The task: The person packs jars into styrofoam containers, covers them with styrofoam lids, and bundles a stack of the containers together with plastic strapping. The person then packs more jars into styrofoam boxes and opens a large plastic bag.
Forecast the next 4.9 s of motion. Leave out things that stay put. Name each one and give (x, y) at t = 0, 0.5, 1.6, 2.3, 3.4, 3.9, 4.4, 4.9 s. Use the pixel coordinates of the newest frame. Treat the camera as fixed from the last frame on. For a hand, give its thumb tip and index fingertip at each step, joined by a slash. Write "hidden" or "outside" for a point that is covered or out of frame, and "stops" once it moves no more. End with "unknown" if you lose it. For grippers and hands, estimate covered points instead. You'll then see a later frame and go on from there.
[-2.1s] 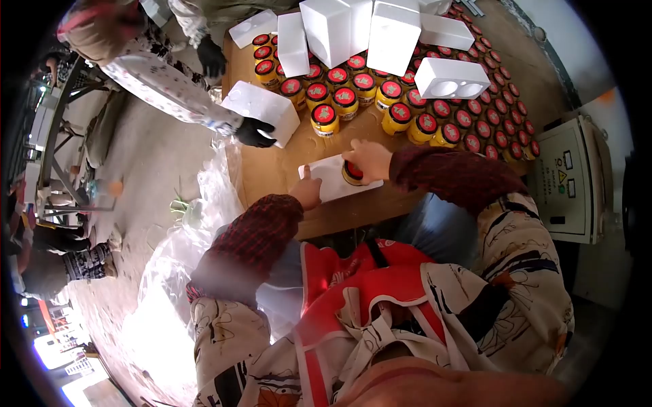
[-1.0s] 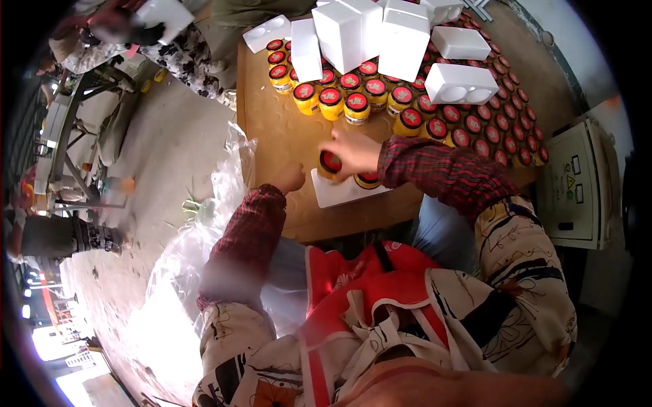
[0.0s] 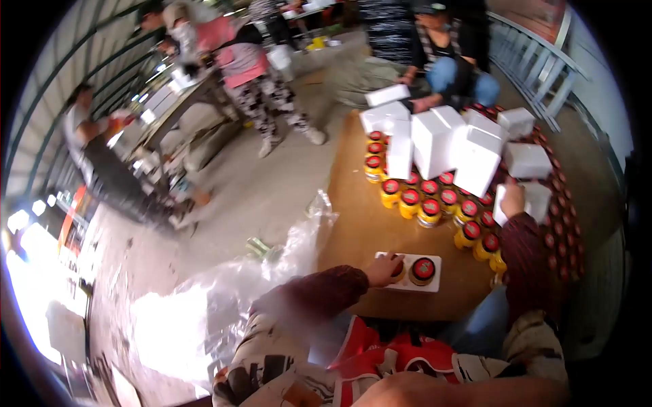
white styrofoam tray: (409, 274) (409, 274) (406, 283) (375, 230) (365, 210) stops
white styrofoam lid: (523, 202) (408, 234) (407, 266) (379, 223) (361, 199) stops
white styrofoam tray: (477, 165) (477, 165) (477, 165) (477, 165) (423, 246) (407, 290) (401, 280) (398, 278)
yellow jar with red lid: (468, 235) (468, 235) (468, 235) (468, 235) (468, 235) (465, 234) (449, 232) (420, 276)
left hand: (398, 281)/(403, 255) (381, 218)/(399, 215) (382, 251)/(379, 260) (342, 198)/(348, 209) (402, 230)/(382, 220) (383, 290)/(382, 263) (376, 273)/(375, 261) (381, 271)/(375, 263)
right hand: (507, 195)/(505, 190) (457, 214)/(442, 203) (425, 259)/(441, 251) (383, 241)/(380, 258) (446, 238)/(449, 232) (467, 235)/(466, 219) (449, 239)/(455, 217) (423, 283)/(418, 263)

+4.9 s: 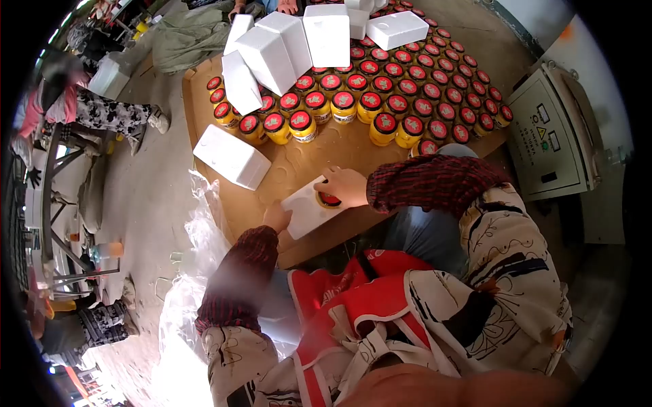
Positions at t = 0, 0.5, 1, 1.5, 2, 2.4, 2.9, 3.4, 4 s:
yellow jar with red lid: (383, 128) (379, 132) (332, 138) (297, 217) (302, 214) (300, 213) (299, 217) (299, 217) hidden
white styrofoam lid: (327, 36) (327, 36) (327, 36) (327, 36) (330, 32) (337, 38) (338, 61) (287, 159) (313, 198)
left hand: (290, 210)/(280, 206) (290, 208)/(282, 204) (287, 195)/(288, 203) (276, 187)/(284, 196) (310, 217)/(297, 193) (309, 216)/(297, 196) (310, 219)/(297, 198) (217, 168)/(255, 163) (286, 198)/(283, 202)
right hand: (336, 203)/(316, 186) (377, 115)/(377, 109) (337, 139)/(332, 119) (307, 225)/(285, 215) (335, 44)/(334, 10) (343, 32)/(361, 23) (362, 44)/(370, 50) (322, 124)/(316, 126) (333, 191)/(332, 186)

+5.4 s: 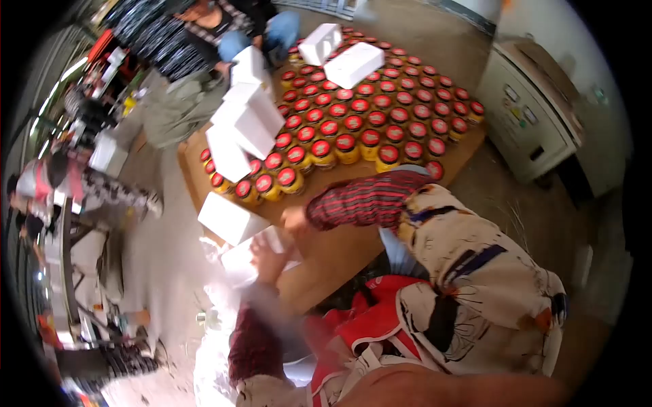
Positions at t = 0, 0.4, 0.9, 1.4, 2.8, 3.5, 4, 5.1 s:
white styrofoam tray: (242, 129) (240, 130) (250, 131) (335, 223) (332, 232) (328, 231) (328, 232) (328, 225)
yellow jar with red lid: (387, 159) (387, 159) (387, 159) (387, 159) (346, 219) stops
yellow jar with red lid: (413, 154) (413, 154) (413, 154) (413, 154) (413, 154) (366, 172) (314, 241) (313, 235)
white styrofoam lid: (262, 109) (262, 109) (262, 109) (262, 109) (262, 109) (262, 109) (262, 109) (244, 151)
left hand: (292, 250)/(261, 232) (293, 261)/(265, 234) (293, 261)/(264, 235) (325, 264)/(307, 231) (325, 260)/(321, 256) (321, 261)/(319, 256) (308, 254)/(303, 250) (231, 183)/(222, 179)
right hand: (286, 236)/(289, 233) (249, 150)/(236, 129) (255, 135)/(251, 117) (352, 218)/(358, 210) (337, 219)/(325, 196) (368, 173)/(364, 159) (321, 249)/(306, 240) (289, 162)/(290, 124)

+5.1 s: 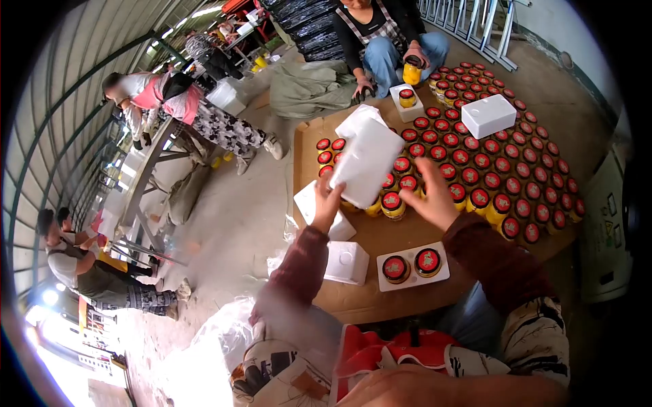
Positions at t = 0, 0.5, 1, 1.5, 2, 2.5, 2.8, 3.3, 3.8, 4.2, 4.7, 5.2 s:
white styrofoam tray: (413, 267) (409, 278) (409, 279) (370, 232) (297, 219) (302, 206) (262, 244) (262, 244) hidden hidden hidden hidden
white styrofoam lid: (367, 163) (405, 265) (406, 268) (367, 220) (290, 206) (296, 195) (236, 239) (236, 239) hidden hidden hidden hidden
large clear plastic bag: (209, 356) (209, 356) (209, 356) (209, 356) (209, 356) (209, 356) (209, 356) (250, 359) (242, 348) (244, 342) (215, 379) (244, 369)
left hand: (341, 185)/(333, 176) (376, 254)/(379, 253) (376, 255)/(389, 271) (326, 215)/(328, 211) (264, 201)/(265, 202) (270, 197)/(261, 186) (275, 258)/(261, 249) (280, 371)/(268, 366) (151, 305)/(142, 302) (228, 359)/(214, 369) (318, 386)/(327, 371) (300, 372)/(297, 370)
right hand: (405, 193)/(419, 158) (422, 253)/(426, 243) (424, 253)/(433, 260) (400, 205)/(401, 206) (318, 225)/(325, 220) (384, 210)/(390, 197) (388, 200)/(394, 185) (376, 215)/(381, 198) (372, 214)/(376, 199) (373, 218)/(374, 199) (292, 347)/(282, 353) (332, 385)/(327, 382)

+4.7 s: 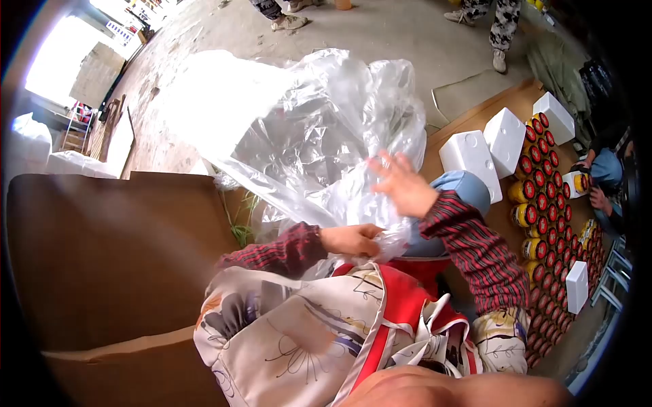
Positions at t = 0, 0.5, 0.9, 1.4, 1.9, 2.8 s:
large clear plastic bag: (295, 137) (300, 144) (301, 150) (288, 156) (260, 131) (286, 141)
left hand: (375, 256)/(394, 252) (323, 193)/(320, 188) (325, 257)/(334, 243) (301, 205)/(305, 212) (342, 142)/(354, 151) (234, 125)/(240, 136)
right hand: (393, 194)/(375, 185) (366, 258)/(360, 247) (387, 235)/(382, 211) (398, 217)/(395, 194) (358, 156)/(358, 129) (400, 169)/(401, 148)

